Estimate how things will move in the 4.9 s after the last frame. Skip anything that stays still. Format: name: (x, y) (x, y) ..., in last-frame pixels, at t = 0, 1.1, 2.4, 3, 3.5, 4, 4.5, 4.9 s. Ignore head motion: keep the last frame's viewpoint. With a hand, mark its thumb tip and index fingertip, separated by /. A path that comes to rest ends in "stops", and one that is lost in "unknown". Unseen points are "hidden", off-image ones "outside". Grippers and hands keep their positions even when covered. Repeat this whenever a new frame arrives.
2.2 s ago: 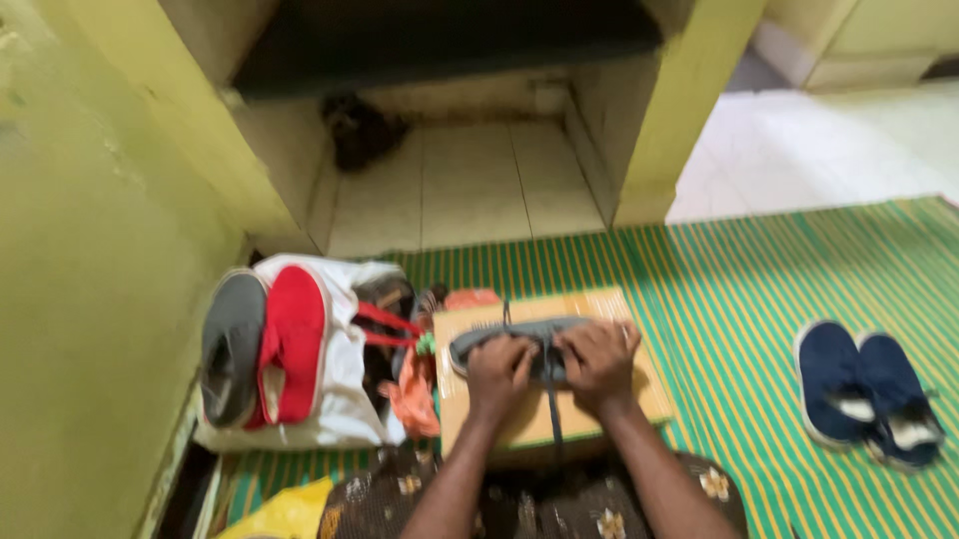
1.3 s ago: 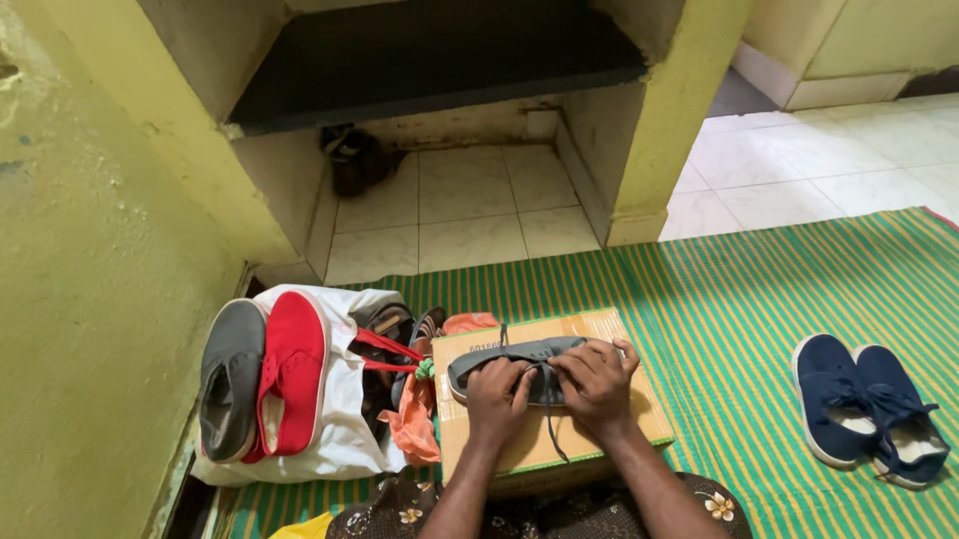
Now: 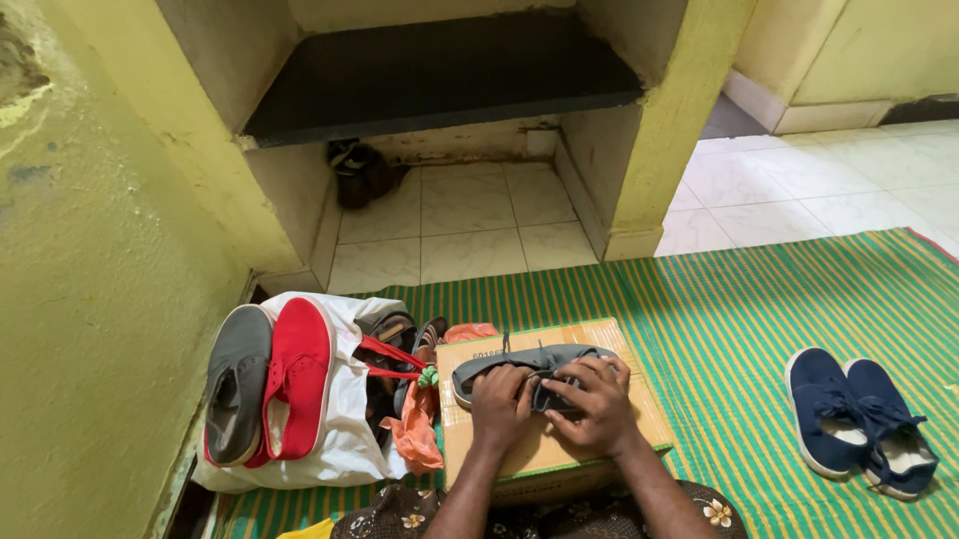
grey shoelace: (542, 383) (565, 389) (521, 374) (511, 366) (521, 383) (524, 414) (521, 439) (532, 391)
left hand: (534, 379)/(529, 375) (529, 376)/(525, 372) (525, 397)/(524, 383) (522, 368)/(527, 367) (536, 370)/(538, 356) (421, 474)/(438, 429) (427, 453)/(440, 414) (540, 392)/(518, 368)
right hand: (549, 410)/(550, 385) (595, 412)/(600, 391) (557, 347)/(559, 327) (544, 365)/(539, 346) (545, 359)/(543, 352) stops

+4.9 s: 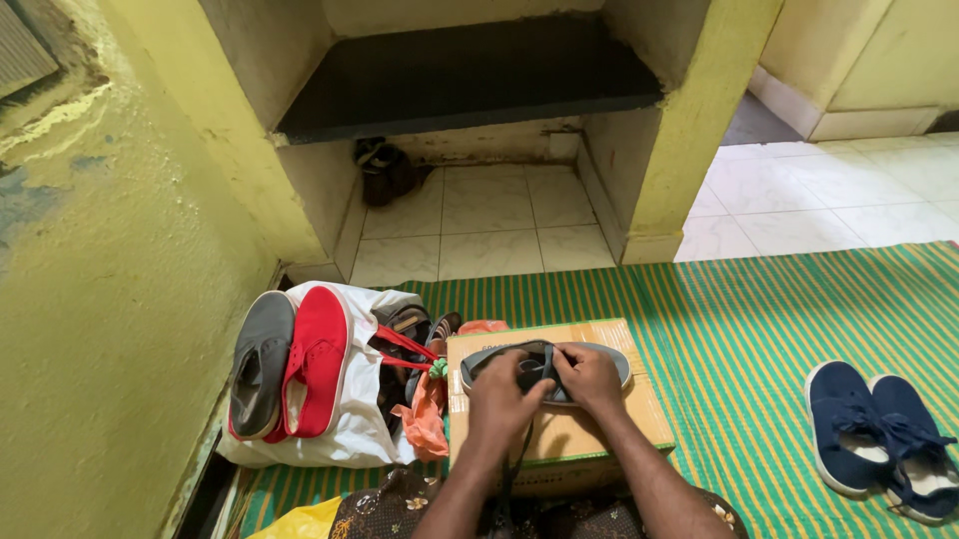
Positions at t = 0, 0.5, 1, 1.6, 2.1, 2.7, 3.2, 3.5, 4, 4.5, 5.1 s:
grey shoelace: (536, 380) (545, 367) (529, 383) (508, 386) (510, 383) (511, 380) (509, 379) (538, 361) (567, 392) stops
left hand: (544, 381)/(524, 358) (550, 373)/(540, 366) (529, 400)/(519, 417) (326, 296)/(333, 271) (511, 388)/(496, 375) (490, 394)/(469, 370) (513, 391)/(504, 385) (545, 369)/(551, 378) (606, 475)/(602, 475) (546, 378)/(535, 370) (554, 371)/(544, 373)

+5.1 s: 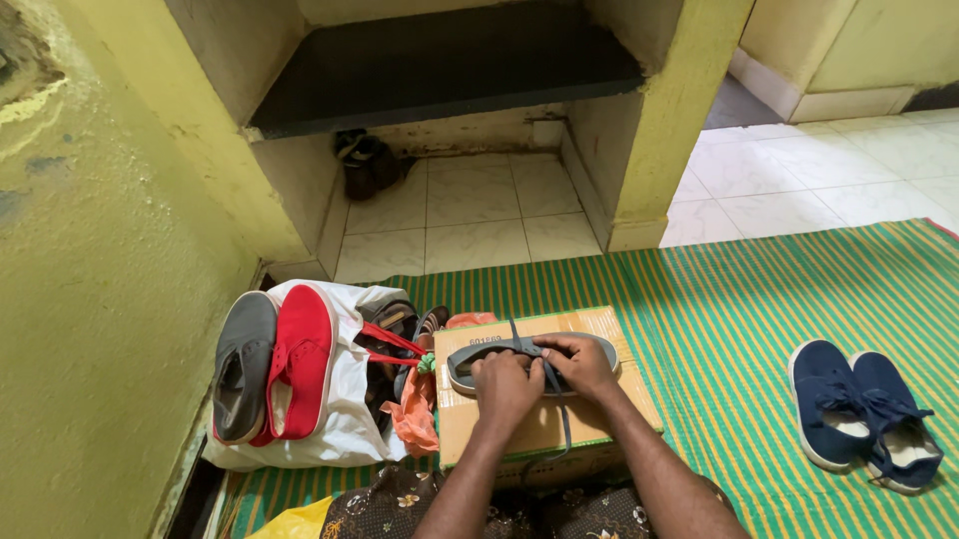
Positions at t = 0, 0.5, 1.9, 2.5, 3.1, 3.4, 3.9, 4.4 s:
left hand: (539, 361)/(529, 364) (537, 364)/(528, 343) (519, 340)/(522, 354) (516, 340)/(521, 358) (522, 348)/(512, 355) (520, 358)/(509, 352) (529, 368)/(523, 349) (525, 362)/(524, 340)

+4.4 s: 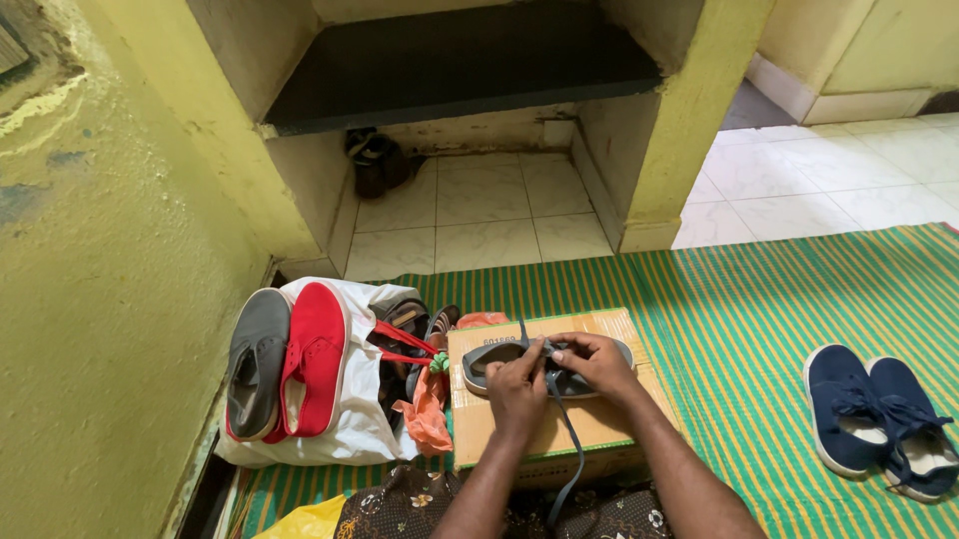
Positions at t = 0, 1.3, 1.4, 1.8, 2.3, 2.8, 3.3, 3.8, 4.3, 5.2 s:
right hand: (557, 358)/(551, 344) (566, 354)/(561, 343) (570, 355)/(567, 344) (560, 356)/(555, 343) (566, 342)/(562, 343) (576, 337)/(570, 328) (574, 336)/(569, 340) (573, 346)/(571, 322) (567, 341)/(570, 339) (559, 349)/(548, 341)

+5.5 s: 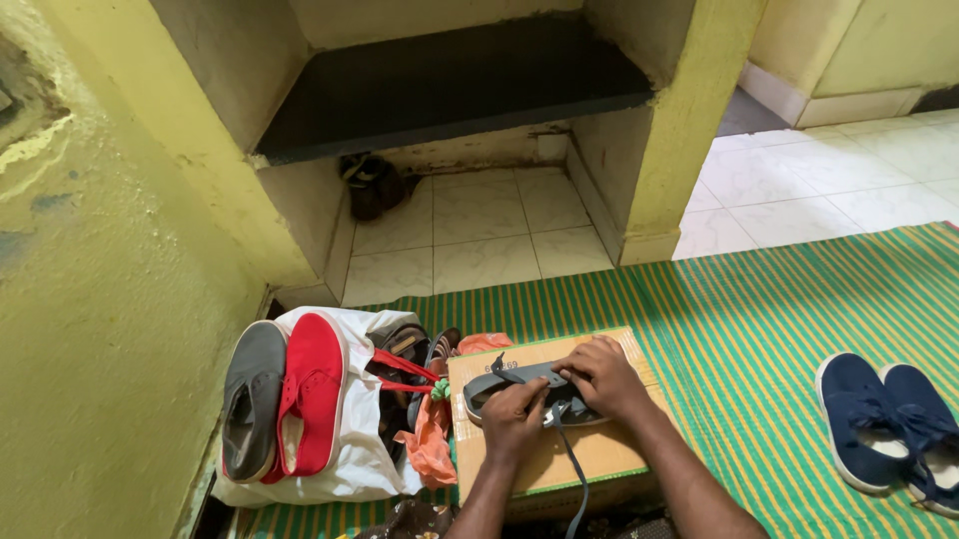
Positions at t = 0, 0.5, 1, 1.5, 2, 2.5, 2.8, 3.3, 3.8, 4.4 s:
grey shoelace: (557, 409) (558, 386) (557, 407) (559, 391) (556, 407) (559, 396) (560, 397) (559, 410) stops
right hand: (565, 372)/(559, 367) (601, 335)/(598, 327) (570, 375)/(559, 367) (618, 346)/(609, 341) (573, 387)/(556, 373) (605, 353)/(590, 341) (601, 356)/(586, 341) (573, 375)/(561, 369) (570, 367)/(567, 364) (570, 364)/(566, 360)

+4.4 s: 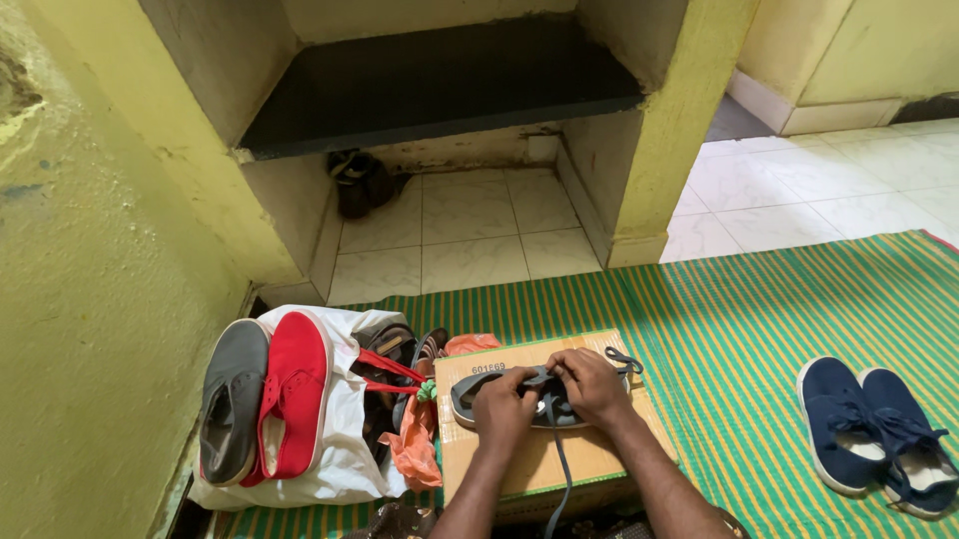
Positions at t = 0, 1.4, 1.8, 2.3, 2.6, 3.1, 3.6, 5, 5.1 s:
grey shoelace: (551, 412) (556, 413) (555, 416) (548, 415) (550, 422) (552, 423) (615, 429) (601, 419) (590, 420)
left hand: (533, 386)/(533, 369) (530, 421)/(539, 391) (526, 402)/(521, 392) (532, 414)/(535, 399) (537, 404)/(531, 399) (536, 406)/(530, 399) (534, 403)/(529, 399) (540, 401)/(535, 395) (542, 405)/(537, 395)
right hand: (558, 368)/(554, 363) (571, 357)/(566, 355) (645, 327)/(641, 320) (556, 410)/(548, 381) (554, 409)/(553, 389) (554, 416)/(563, 415) (645, 456)/(657, 456) (645, 452)/(643, 419) (600, 455)/(600, 412)

